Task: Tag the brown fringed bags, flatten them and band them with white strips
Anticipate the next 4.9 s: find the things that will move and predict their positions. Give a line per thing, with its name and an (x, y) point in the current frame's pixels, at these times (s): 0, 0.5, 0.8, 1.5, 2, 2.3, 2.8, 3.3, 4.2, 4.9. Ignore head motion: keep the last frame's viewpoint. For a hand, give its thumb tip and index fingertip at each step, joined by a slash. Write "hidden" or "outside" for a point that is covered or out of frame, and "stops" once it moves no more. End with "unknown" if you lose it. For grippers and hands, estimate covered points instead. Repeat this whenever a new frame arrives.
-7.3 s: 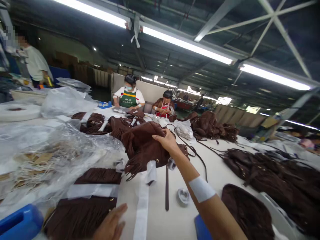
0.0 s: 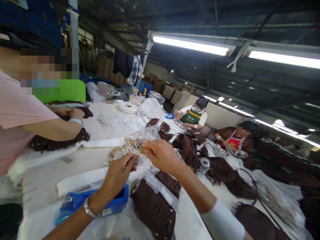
hang tag with white string: (145, 149) (145, 177) (151, 199) outside hidden hidden hidden outside outside outside
left hand: (137, 158)/(138, 160) (139, 158)/(139, 161) (150, 195)/(151, 194) outside outside outside outside outside outside outside
right hand: (146, 149)/(148, 151) (153, 180)/(148, 169) (149, 201)/(146, 187) outside outside outside outside outside outside outside

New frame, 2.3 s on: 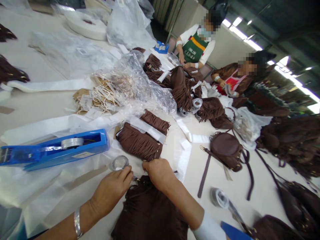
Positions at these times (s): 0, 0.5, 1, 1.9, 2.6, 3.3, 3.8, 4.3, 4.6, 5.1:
brown fringed bag with wrapped strap: (149, 213) (149, 211) (150, 216) (151, 216) (153, 214) (152, 219) (151, 220) (150, 223) (150, 225) (148, 229)
hang tag with white string: hidden hidden (166, 190) (162, 190) (165, 185) (163, 193) (159, 193) (156, 194) (154, 195) (150, 196)
left hand: (121, 178)/(131, 175) (123, 176)/(132, 173) (131, 171)/(136, 170) (131, 181)/(133, 183) (130, 182)/(136, 173) (129, 180)/(134, 175) (130, 185)/(133, 182) unknown
right hand: (149, 169)/(146, 171) (144, 173)/(141, 174) (139, 183)/(140, 178) (141, 180)/(139, 179) (142, 178)/(139, 177) (140, 176)/(139, 178) (139, 179)/(138, 179) (143, 176)/(138, 178) (142, 177)/(136, 179) (145, 178)/(139, 177)

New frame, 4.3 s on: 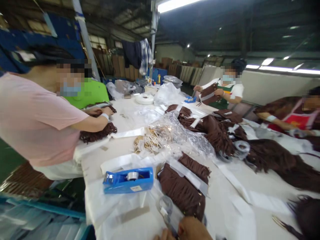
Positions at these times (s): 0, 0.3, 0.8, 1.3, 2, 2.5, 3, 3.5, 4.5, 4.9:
hang tag with white string: outside outside outside outside outside outside outside outside (165, 228) (166, 232)
right hand: (185, 237)/(179, 239) (184, 237)/(176, 237) (188, 237)/(180, 234) outside/(181, 239) outside (174, 238)/(175, 237) (174, 238)/(175, 235) outside/(175, 233) (174, 239)/(169, 238) (174, 238)/outside

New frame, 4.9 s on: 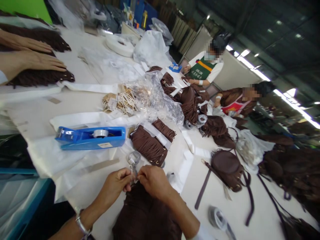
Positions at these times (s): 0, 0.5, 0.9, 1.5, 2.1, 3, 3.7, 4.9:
brown fringed bag with wrapped strap: (147, 215) (147, 214) (148, 214) (148, 207) (150, 209) (153, 208) (148, 212) (158, 209)
hang tag with white string: (134, 174) (134, 175) (138, 172) (142, 169) (141, 174) (142, 172) (141, 171) hidden
left hand: (136, 174)/(132, 182) (135, 174)/(132, 179) (135, 177)/(135, 181) (130, 173)/(134, 170) (137, 173)/(140, 168) (143, 177)/(142, 165) (143, 175)/(144, 161) unknown
right hand: (140, 177)/(139, 178) (139, 176)/(138, 178) (147, 169)/(144, 170) (153, 170)/(148, 164) (150, 170)/(148, 169) (151, 174)/(145, 174) (148, 170)/(146, 169) (145, 192)/(147, 183)

